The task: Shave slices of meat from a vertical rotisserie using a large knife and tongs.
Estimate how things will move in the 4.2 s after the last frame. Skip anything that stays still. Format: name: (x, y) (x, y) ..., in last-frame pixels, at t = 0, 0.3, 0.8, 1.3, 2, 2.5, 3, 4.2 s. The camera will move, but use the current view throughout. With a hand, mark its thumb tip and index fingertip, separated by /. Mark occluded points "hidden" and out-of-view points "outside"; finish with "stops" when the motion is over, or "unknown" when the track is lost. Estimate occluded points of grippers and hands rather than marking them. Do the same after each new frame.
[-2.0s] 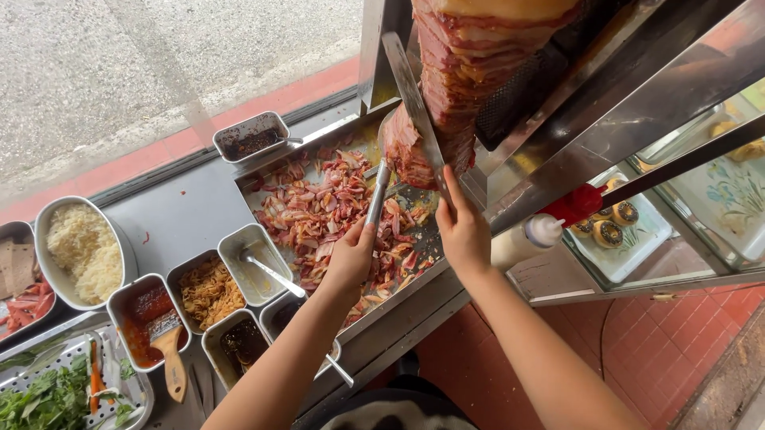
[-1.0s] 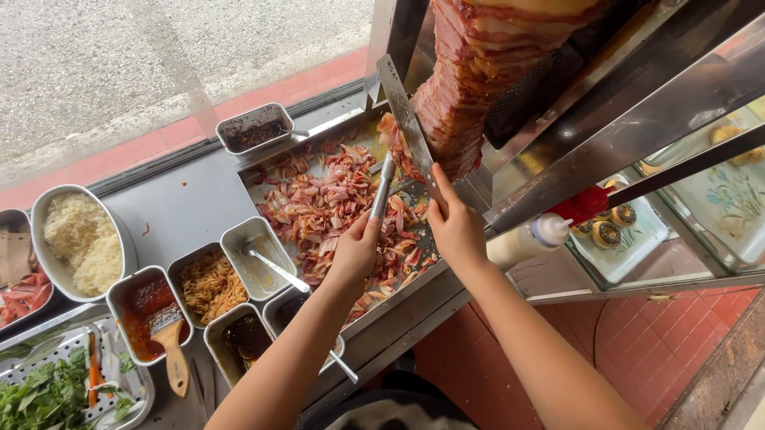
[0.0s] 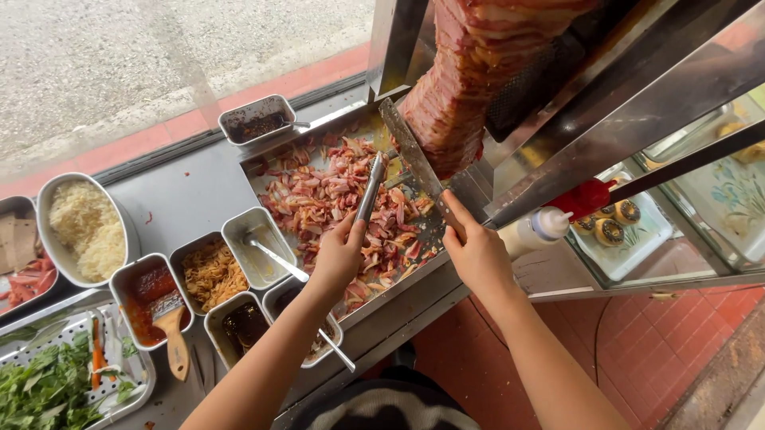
long carving knife with wooden handle: (420, 165) (423, 179) (423, 210) (429, 220) (523, 93) (501, 5) (493, 16) (472, 16)
metal tongs: (369, 195) (357, 194) (354, 201) (354, 212) (382, 193) (397, 84) (419, 77) (409, 86)
stack of meat on rotisserie spit: (473, 69) (473, 69) (477, 68) (480, 67) (480, 46) stops
left hand: (361, 222)/(361, 213) (358, 221)/(352, 209) (346, 230)/(340, 210) (346, 244)/(345, 237) (376, 221)/(382, 214) (402, 139)/(382, 115) (411, 135)/(397, 106) (405, 139)/(393, 112)
right hand: (448, 233)/(445, 192) (454, 249)/(448, 208) (455, 282)/(461, 243) (459, 286)/(460, 252) (549, 210)/(581, 169) (521, 126)/(534, 76) (514, 133)/(525, 94) (496, 123)/(503, 82)

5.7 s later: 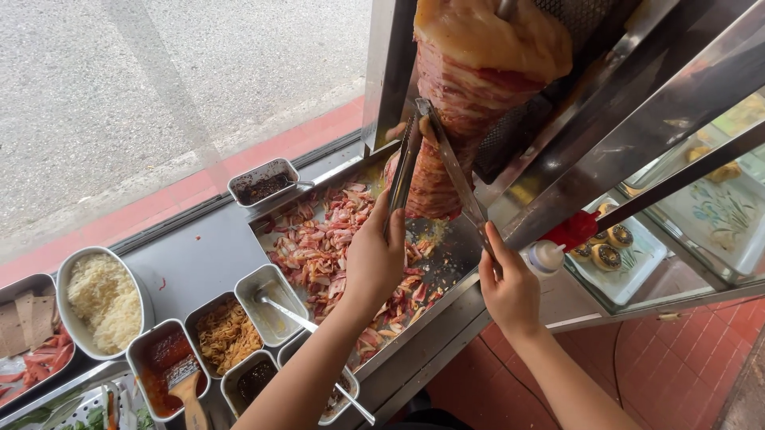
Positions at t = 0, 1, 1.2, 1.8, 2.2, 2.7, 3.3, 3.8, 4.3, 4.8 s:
long carving knife with wooden handle: (458, 179) (444, 184) (443, 162) (426, 153) (443, 206) (435, 210) (425, 196) (430, 234) (423, 242) (426, 254)
metal tongs: (404, 167) (373, 232) (371, 230) (379, 231) (376, 230) (378, 230) (379, 232) (377, 235) (378, 239) (380, 243)
left hand: (403, 212)/(391, 187) (368, 259)/(369, 255) (365, 259)/(366, 255) (372, 262)/(371, 254) (367, 258)/(367, 248) (368, 259)/(368, 249) (369, 262)/(371, 252) (366, 263)/(369, 251) (367, 266)/(369, 257) (367, 273)/(371, 264)
right hand: (486, 255)/(487, 225) (464, 262)/(469, 230) (464, 235)/(468, 203) (451, 222)/(453, 191) (458, 274)/(464, 244) (448, 277)/(454, 246) (444, 261)/(447, 231) (443, 296)/(450, 263) (439, 310)/(444, 275) (441, 323)/(449, 288)

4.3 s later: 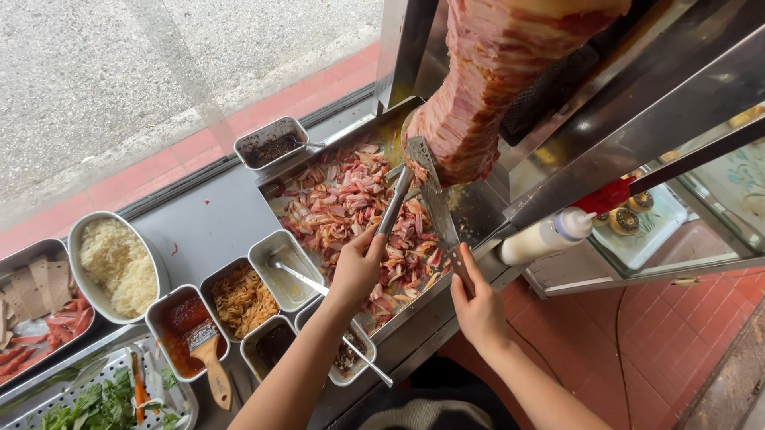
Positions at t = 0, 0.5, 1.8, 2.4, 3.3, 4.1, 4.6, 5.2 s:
long carving knife with wooden handle: (439, 211) (441, 224) (415, 214) (441, 243) (546, 21) (493, 58) (484, 2) (479, 2)
metal tongs: (392, 209) (395, 213) (375, 240) (397, 204) (452, 115) (431, 84) (443, 92) (442, 105)
left hand: (381, 237)/(382, 228) (382, 244)/(385, 234) (363, 271)/(361, 255) (340, 284)/(328, 257) (455, 172)/(431, 145) (436, 148)/(412, 120) (441, 161)/(423, 126) (437, 169)/(420, 134)
right hand: (456, 280)/(461, 246) (456, 293)/(466, 258) (445, 276)/(439, 239) (473, 315)/(476, 276) (567, 147)/(586, 105) (529, 172)/(536, 137) (511, 130)/(520, 92) (509, 131)/(520, 88)

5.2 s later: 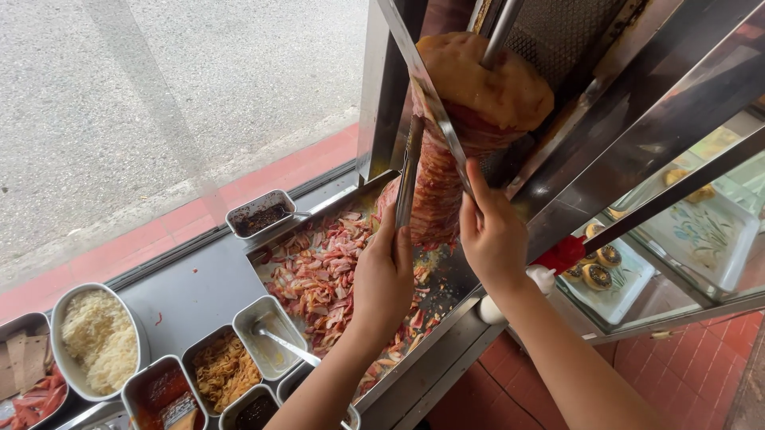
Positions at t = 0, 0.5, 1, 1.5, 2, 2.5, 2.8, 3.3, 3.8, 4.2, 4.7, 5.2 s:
long carving knife with wooden handle: (433, 98) (433, 93) (430, 94) (432, 97) (432, 101) (434, 118) (450, 166) (449, 181) (442, 174) (426, 152) (416, 146) (420, 166)
metal tongs: (408, 177) (386, 175) (398, 172) (401, 171) (403, 171) (398, 171) (397, 188) (398, 193) (397, 204) (399, 209) (360, 238) (364, 242)
left hand: (406, 230)/(392, 200) (386, 219)/(374, 195) (396, 217)/(385, 189) (396, 222)/(386, 192) (399, 223)/(386, 194) (397, 224)/(385, 194) (396, 224)/(383, 195) (396, 234)/(385, 207) (398, 248)/(386, 221) (398, 253)/(386, 228) (363, 270)/(358, 260) (359, 268)/(358, 260)
right hand: (467, 195)/(471, 162) (459, 171)/(460, 137) (458, 172)/(458, 138) (463, 174)/(463, 139) (466, 179)/(464, 144) (470, 198)/(470, 166) (482, 245)/(485, 215) (487, 249)/(485, 222) (475, 245)/(475, 217) (461, 228)/(460, 201) (447, 218)/(448, 190) (443, 241)/(446, 211)

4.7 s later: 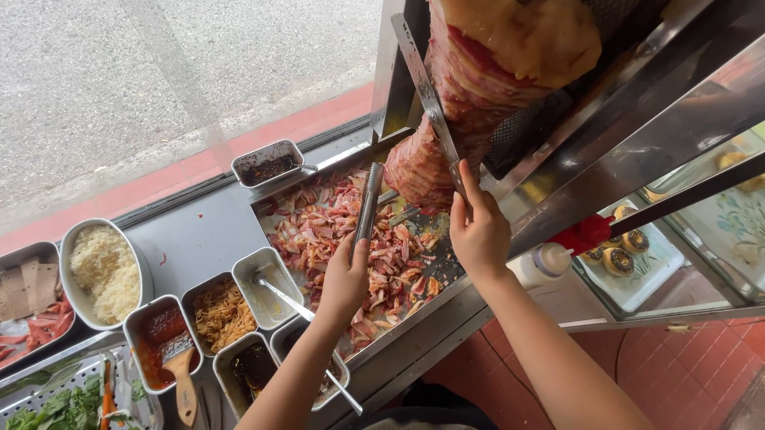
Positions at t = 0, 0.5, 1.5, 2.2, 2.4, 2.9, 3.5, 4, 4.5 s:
long carving knife with wooden handle: (434, 113) (437, 136) (431, 193) (419, 162) (426, 231) (416, 227) (415, 224) (419, 232) (422, 236)
metal tongs: (367, 208) (372, 213) (372, 216) (373, 216) (372, 216) (371, 221) (369, 223) (370, 226) (368, 232)
left hand: (367, 241)/(363, 231) (364, 239)/(364, 231) (365, 243)/(367, 232) (364, 247)/(367, 234) (363, 245)/(365, 234) (362, 246)/(364, 234) (361, 249)/(363, 235) (361, 256)/(362, 239) (361, 258)/(361, 241)
right hand: (459, 195)/(463, 165) (453, 219)/(459, 188) (444, 267)/(451, 238) (428, 236)/(436, 203) (434, 296)/(441, 265) (425, 291)/(432, 261) (425, 289)/(434, 259) (435, 298)/(441, 265) (439, 301)/(444, 269)

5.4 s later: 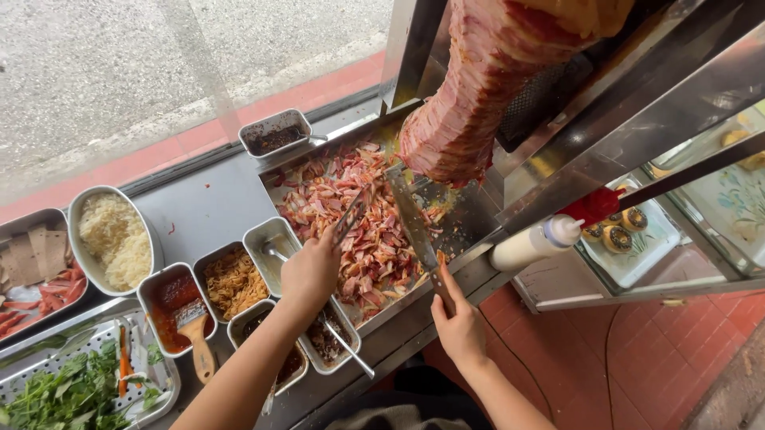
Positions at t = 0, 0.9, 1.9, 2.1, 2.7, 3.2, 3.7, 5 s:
long carving knife with wooden handle: (418, 236) (525, 127) (518, 46) (511, 54) (491, 52) (485, 45) (474, 41) (476, 100)
metal tongs: (349, 219) (408, 167) (429, 99) (428, 105) (431, 105) (427, 102) (427, 112) (423, 126)
left hand: (339, 240)/(331, 227) (408, 205)/(395, 183) (420, 151)/(411, 123) (425, 157)/(413, 129) (423, 163)/(411, 134) (422, 160)/(411, 130) (421, 174)/(410, 140) (414, 178)/(405, 147)
right hand: (439, 302)/(444, 265) (538, 222)/(555, 193) (522, 150)/(544, 115) (520, 157)/(537, 123) (500, 155)/(513, 125) (491, 151)/(503, 117) (483, 139)/(493, 104) (493, 187)/(502, 160)

